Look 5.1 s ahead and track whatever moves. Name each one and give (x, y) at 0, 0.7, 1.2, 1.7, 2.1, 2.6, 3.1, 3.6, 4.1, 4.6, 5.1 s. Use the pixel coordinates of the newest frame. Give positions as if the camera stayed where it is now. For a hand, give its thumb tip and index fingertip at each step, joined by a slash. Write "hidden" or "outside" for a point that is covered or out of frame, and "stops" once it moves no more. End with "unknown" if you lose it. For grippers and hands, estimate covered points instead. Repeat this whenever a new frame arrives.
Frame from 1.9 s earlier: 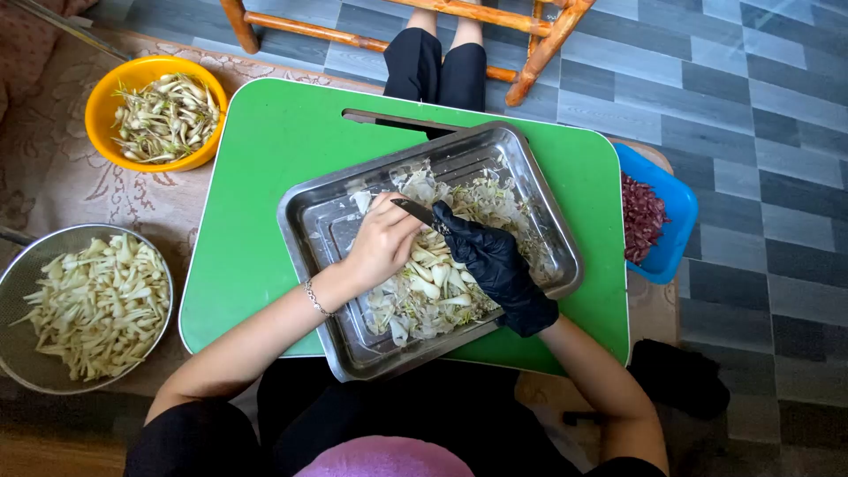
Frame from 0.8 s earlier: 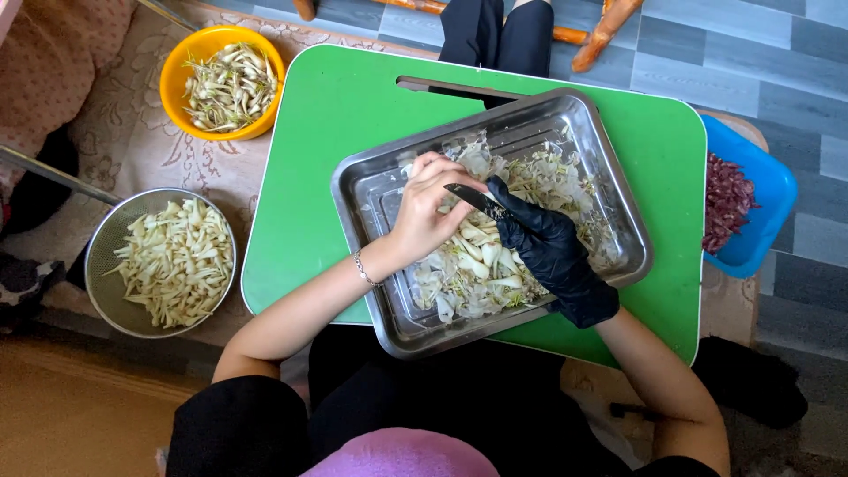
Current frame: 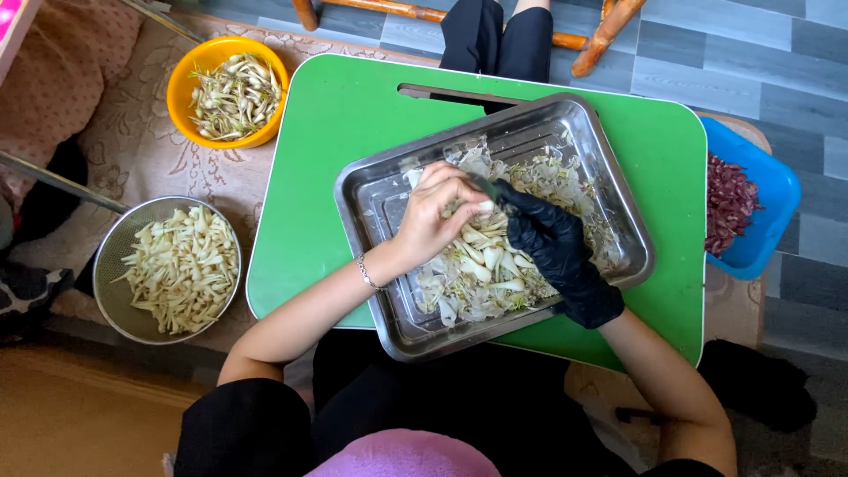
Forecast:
small knife with yellow handle: (498, 199) (505, 202) (494, 213) (498, 211) (495, 213) (484, 208) (495, 213) (521, 184) (513, 190) (495, 208) (494, 206)
small white scallion bulb: (484, 207) (483, 204) (484, 206) (484, 207) (481, 208) (482, 208) (483, 208) (466, 181) (469, 184) (465, 174) (469, 175)
left hand: (486, 209)/(479, 202) (489, 209)/(487, 201) (485, 208)/(474, 208) (486, 209)/(482, 203) (483, 209)/(479, 206) (481, 206)/(472, 210) (483, 210)/(479, 207) (481, 189)/(478, 175) (484, 194)/(479, 175) (471, 185)/(476, 150) (475, 185)/(473, 160)
right hand: (510, 225)/(510, 194) (523, 221)/(507, 196) (524, 219)/(501, 206) (526, 208)/(499, 214) (521, 217)/(508, 227) (507, 232)/(498, 207) (524, 210)/(508, 220) (526, 201)/(509, 182) (521, 205)/(511, 232) (509, 226)/(493, 201) (513, 226)/(488, 213)

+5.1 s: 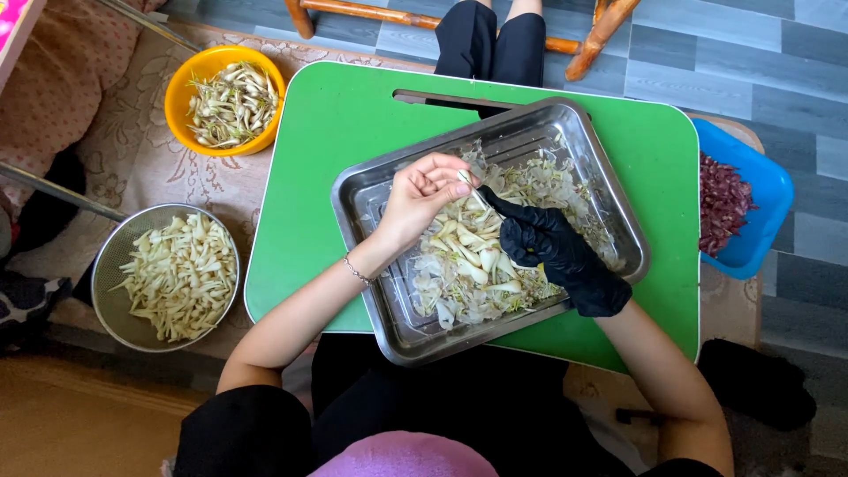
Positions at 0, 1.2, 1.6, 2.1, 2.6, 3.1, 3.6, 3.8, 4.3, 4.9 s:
small knife with yellow handle: (490, 208) (501, 199) (512, 193) (493, 204) (490, 204) (497, 203) (491, 200) (511, 208) (594, 252) (572, 233)
small white scallion bulb: (465, 178) (476, 180) (473, 179) (479, 194) (476, 194) (479, 187) (518, 207) (533, 214) (569, 233) (555, 219)
left hand: (471, 187)/(469, 163) (475, 186)/(479, 160) (473, 185)/(481, 159) (476, 191)/(481, 165) (479, 196)/(486, 169) (477, 196)/(482, 169) (482, 202)/(484, 176) (497, 218)/(497, 193) (560, 245)/(571, 226) (546, 232)/(555, 212)
right hand: (510, 228)/(485, 214) (509, 222)/(492, 208) (514, 221)/(496, 205) (513, 220)/(495, 201) (514, 223)/(494, 202) (518, 221)/(498, 197) (506, 241)/(497, 201) (532, 251)/(518, 216) (617, 262)/(605, 236) (592, 246)/(584, 211)

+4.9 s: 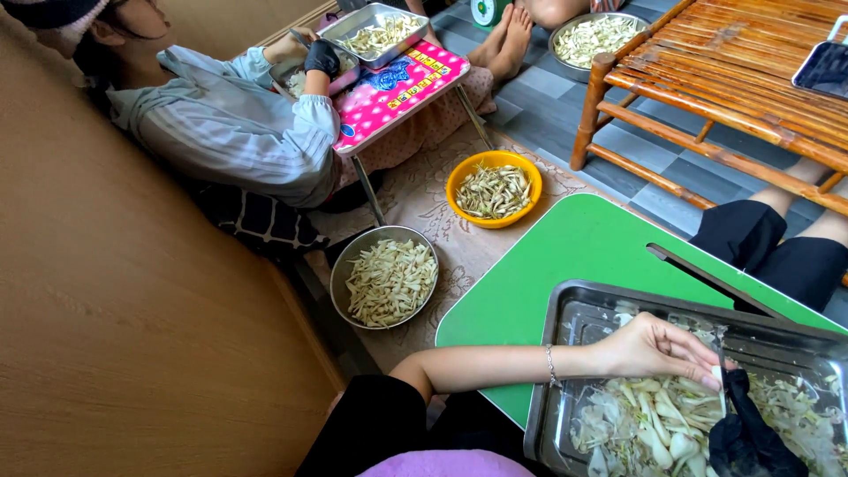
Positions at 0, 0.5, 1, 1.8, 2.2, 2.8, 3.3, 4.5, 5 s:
small knife with yellow handle: (723, 395) (697, 358) (683, 334) (668, 313) (674, 310) (612, 265) (577, 278) (666, 327) (693, 337)
small white scallion bulb: (717, 375) (690, 344) (678, 326) (666, 310) (673, 308) (609, 246) (570, 266) (657, 311) (667, 320)
left hand: (702, 384)/(718, 368) (677, 353)/(691, 338) (664, 337)/(680, 314) (653, 321)/(669, 300) (661, 318)/(681, 295) (605, 254)/(618, 226) (571, 273)/(575, 248) (652, 322)/(663, 297) (663, 328)/(681, 306)
right hand: (747, 421)/(745, 378) (716, 388)/(718, 346) (698, 360)/(694, 315) (683, 345)/(679, 299) (688, 337)/(679, 295) (626, 276)/(594, 258) (605, 287)/(580, 268) (681, 339)/(659, 345) (703, 347)/(682, 372)

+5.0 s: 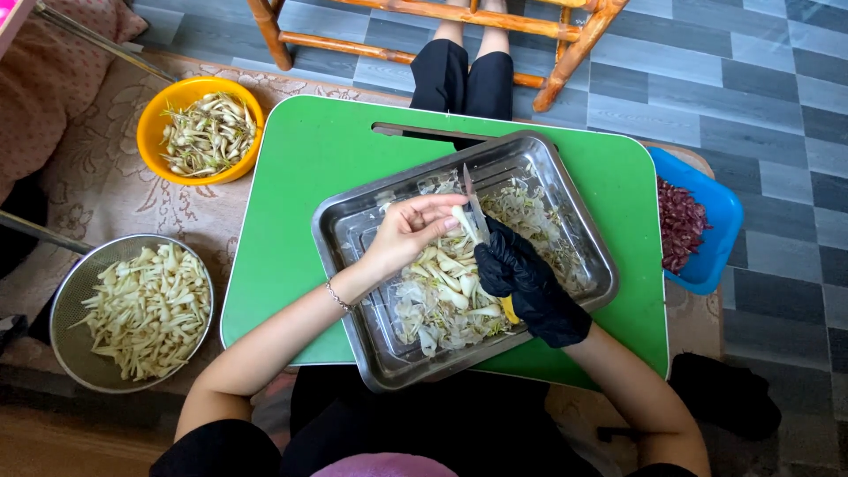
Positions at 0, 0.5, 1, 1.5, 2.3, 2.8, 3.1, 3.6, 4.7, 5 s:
small knife with yellow handle: (480, 221) (480, 234) (481, 228) (472, 241) (486, 229) (478, 234) (481, 224) (497, 205) (468, 242) (468, 237)
left hand: (459, 224)/(466, 197) (473, 236)/(470, 192) (469, 237)/(457, 170) (467, 239)/(453, 169) (469, 237)/(462, 173) (471, 241)/(469, 187) (470, 244)/(469, 189) (469, 236)/(473, 181) (467, 240)/(467, 218) (463, 240)/(459, 225)
right hand: (489, 227)/(481, 256) (491, 248)/(472, 238) (492, 243)/(476, 241) (491, 248)/(474, 239) (499, 233)/(501, 260) (494, 253)/(480, 245) (492, 245)/(480, 232) (493, 243)/(484, 219) (492, 254)/(474, 229) (489, 252)/(473, 229)

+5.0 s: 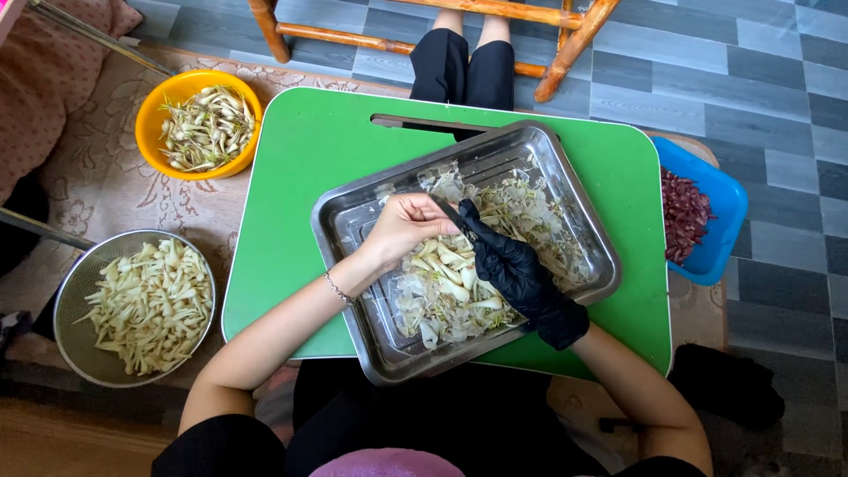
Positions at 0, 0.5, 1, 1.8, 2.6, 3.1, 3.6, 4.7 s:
small knife with yellow handle: (462, 227) (463, 227) (469, 231) (480, 216) (488, 194) (465, 223) (467, 221) (479, 206)
left hand: (457, 230)/(453, 215) (456, 231)/(453, 216) (460, 229)/(458, 214) (455, 209)/(465, 187) (462, 221)/(465, 205) (462, 219)/(467, 214) (462, 228)/(466, 221) (459, 210)/(474, 203)
right hand: (483, 242)/(467, 219) (490, 229)/(467, 217) (491, 232)/(469, 221) (494, 224)/(473, 232) (500, 224)/(488, 198) (484, 235)/(479, 192) (473, 244)/(468, 212) (498, 220)/(486, 193)

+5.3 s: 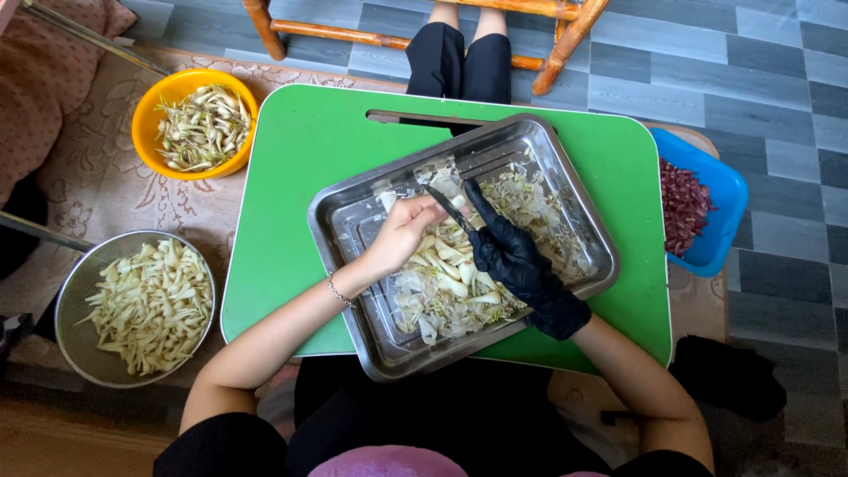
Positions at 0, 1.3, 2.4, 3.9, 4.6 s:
small knife with yellow handle: (462, 221) (468, 212) (475, 210) (487, 206) (507, 187)
small white scallion bulb: (457, 203) (452, 208) (436, 177) (302, 108) hidden
left hand: (448, 200)/(466, 210) (445, 204)/(445, 231) (432, 181)/(450, 195) (279, 154)/(295, 110) (127, 222)/(92, 226)
right hand: (491, 226)/(474, 201) (480, 235)/(467, 218) (500, 212)/(479, 187) (509, 214)/(486, 193) (516, 225)/(512, 185)

